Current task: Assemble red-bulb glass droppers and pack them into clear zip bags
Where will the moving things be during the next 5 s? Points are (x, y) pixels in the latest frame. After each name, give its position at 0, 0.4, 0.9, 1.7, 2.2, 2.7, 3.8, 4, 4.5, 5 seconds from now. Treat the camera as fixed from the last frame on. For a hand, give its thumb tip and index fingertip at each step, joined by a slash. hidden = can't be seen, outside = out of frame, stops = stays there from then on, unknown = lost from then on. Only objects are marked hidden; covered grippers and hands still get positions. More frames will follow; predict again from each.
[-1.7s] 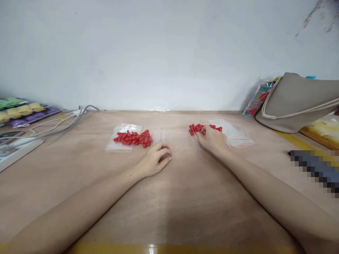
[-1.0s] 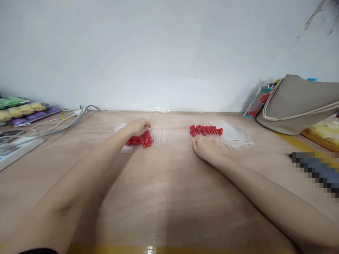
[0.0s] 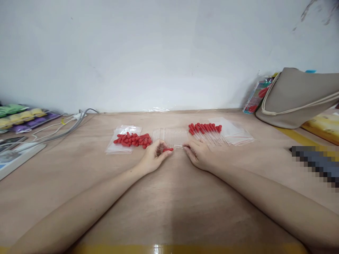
red rubber bulb: (167, 150) (167, 148) (169, 154) (168, 154) (199, 126) (200, 127) hidden hidden hidden hidden
clear glass dropper tube: (181, 147) (179, 149) (180, 154) (178, 154) (205, 135) hidden hidden hidden hidden hidden
red rubber bulb: hidden hidden hidden hidden hidden hidden hidden (156, 136) (169, 158) (169, 152)
clear glass dropper tube: hidden hidden hidden hidden hidden hidden hidden (187, 132) (186, 148) (182, 152)
left hand: (171, 152)/(167, 148) (169, 150)/(172, 147) (173, 155)/(175, 155) (172, 157)/(174, 151) (169, 156)/(171, 154) (169, 156)/(171, 155) (150, 136)/(149, 139) (154, 138)/(157, 137) (173, 160)/(173, 156) (172, 153)/(173, 153)
right hand: (186, 148)/(183, 148) (185, 150)/(182, 150) (184, 153)/(181, 155) (181, 154)/(181, 156) (203, 131)/(206, 137) (198, 132)/(205, 139) (188, 137)/(190, 142) (190, 135)/(192, 139) (193, 151)/(187, 149) (189, 155)/(185, 155)

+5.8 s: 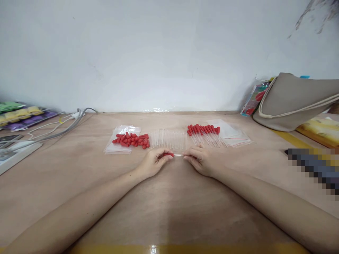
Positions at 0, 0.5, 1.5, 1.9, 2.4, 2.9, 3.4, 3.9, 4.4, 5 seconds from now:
red rubber bulb: (168, 155) (168, 159) (193, 125) hidden hidden hidden hidden hidden hidden hidden
clear glass dropper tube: (180, 156) (180, 158) (198, 133) hidden hidden hidden hidden hidden hidden hidden
red rubber bulb: hidden hidden hidden hidden hidden hidden (142, 122) (163, 153) (164, 154) (164, 156)
clear glass dropper tube: hidden hidden hidden hidden (187, 138) (193, 141) (191, 143) (180, 150) (177, 154) (176, 156)
left hand: (172, 157)/(173, 156) (173, 161)/(174, 159) (171, 157)/(173, 153) (171, 156)/(173, 155) (155, 133)/(156, 131) (145, 135)/(148, 136) (144, 121)/(149, 121) (167, 156)/(164, 151) (168, 157)/(170, 154) (170, 159)/(171, 158)
right hand: (186, 157)/(183, 158) (185, 157)/(184, 160) (196, 132)/(198, 138) (191, 133)/(195, 139) (189, 139)/(191, 143) (195, 144)/(197, 145) (194, 144)/(195, 145) (187, 152)/(183, 151) (181, 156)/(180, 157) (181, 156)/(178, 158)

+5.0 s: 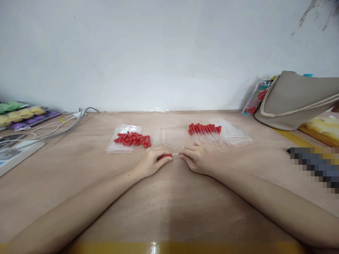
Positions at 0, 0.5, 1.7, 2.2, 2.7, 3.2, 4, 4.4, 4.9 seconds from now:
red rubber bulb: (166, 155) (166, 158) (187, 129) stops
red rubber bulb: hidden hidden hidden hidden hidden (136, 135) (137, 129) (169, 152) (168, 152)
clear glass dropper tube: hidden hidden hidden hidden (183, 132) (188, 137) (187, 141) (182, 149) (179, 151)
left hand: (171, 158)/(173, 157) (172, 160)/(173, 159) (169, 157)/(170, 156) (169, 157)/(171, 156) (170, 158)/(171, 156) (144, 135)/(146, 135) (139, 133)/(142, 130) (169, 156)/(168, 152) (171, 154)/(173, 150)
right hand: (182, 155)/(180, 157) (179, 157)/(179, 161) (189, 132)/(192, 137) (185, 136)/(187, 140) (183, 135)/(185, 137) (190, 138)/(190, 138) (192, 145)/(187, 142) (188, 151)/(184, 149) (184, 155)/(180, 154)

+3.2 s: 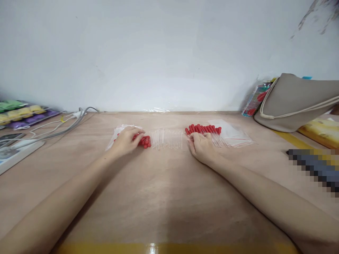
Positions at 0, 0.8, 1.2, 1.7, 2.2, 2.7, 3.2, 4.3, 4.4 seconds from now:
red rubber bulb: (136, 135) (137, 129) (169, 152) (168, 152) (170, 160) (169, 159) (169, 156) (188, 127) (188, 128)
clear glass dropper tube: (188, 138) (187, 142) (182, 149) (179, 152) (179, 158) (179, 159) (179, 156) hidden hidden
left hand: (144, 135)/(146, 135) (139, 133)/(142, 130) (169, 156)/(168, 152) (171, 154)/(173, 151) (172, 161)/(174, 160) (173, 161)/(174, 158) (173, 158)/(174, 157) (168, 158)/(169, 159) (169, 159)/(169, 160)
right hand: (189, 139)/(190, 139) (191, 146)/(187, 142) (188, 151)/(184, 150) (184, 156)/(180, 155) (185, 159)/(180, 159) (181, 159)/(178, 159) (180, 157)/(179, 158) (189, 130)/(193, 135) (188, 131)/(193, 135)

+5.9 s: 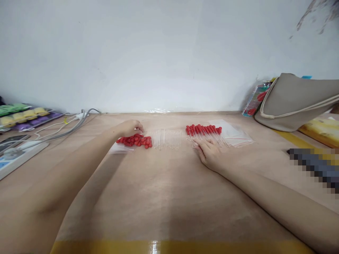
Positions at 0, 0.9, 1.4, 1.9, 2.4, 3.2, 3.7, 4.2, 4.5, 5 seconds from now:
red rubber bulb: (138, 129) (151, 136) (167, 153) (169, 156) (169, 158) (167, 157) (183, 129) (185, 130) hidden hidden
clear glass dropper tube: (194, 143) (188, 147) (178, 152) (178, 156) (179, 157) (177, 157) (188, 137) hidden hidden hidden
left hand: (142, 133)/(142, 134) (153, 138)/(154, 132) (170, 155)/(172, 155) (171, 157)/(173, 157) (172, 161)/(174, 159) (170, 160)/(173, 152) (168, 160)/(170, 157) (168, 159)/(170, 157) (169, 160)/(171, 158) (142, 133)/(138, 134)
right hand: (197, 147)/(192, 142) (193, 150)/(190, 150) (183, 155)/(180, 154) (184, 157)/(179, 158) (183, 159)/(179, 159) (179, 158)/(178, 159) (187, 133)/(188, 137) (184, 131)/(188, 134) (182, 136)/(184, 135) (181, 133)/(183, 135)

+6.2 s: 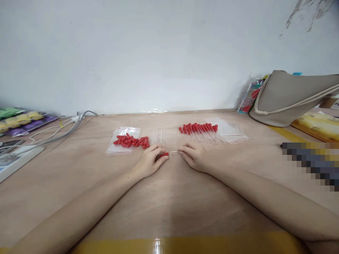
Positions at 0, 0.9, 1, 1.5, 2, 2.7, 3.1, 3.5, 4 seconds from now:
red rubber bulb: (164, 155) (166, 157) (166, 157) (164, 158) (175, 132) (181, 129) hidden hidden hidden
clear glass dropper tube: (176, 152) (175, 156) (175, 155) (173, 157) (183, 139) (184, 139) hidden hidden hidden
left hand: (167, 156)/(168, 155) (169, 159)/(170, 160) (169, 159)/(170, 159) (168, 159)/(169, 158) (166, 157)/(166, 145) (167, 157)/(167, 154) (167, 157)/(167, 156) (149, 137)/(149, 138) (149, 138)/(148, 139)
right hand: (182, 154)/(176, 151) (182, 155)/(173, 156) (182, 156)/(173, 156) (173, 157)/(172, 159) (182, 139)/(182, 142) (182, 132)/(187, 135) (177, 136)/(180, 137) (175, 136)/(178, 136) (179, 134)/(182, 133)

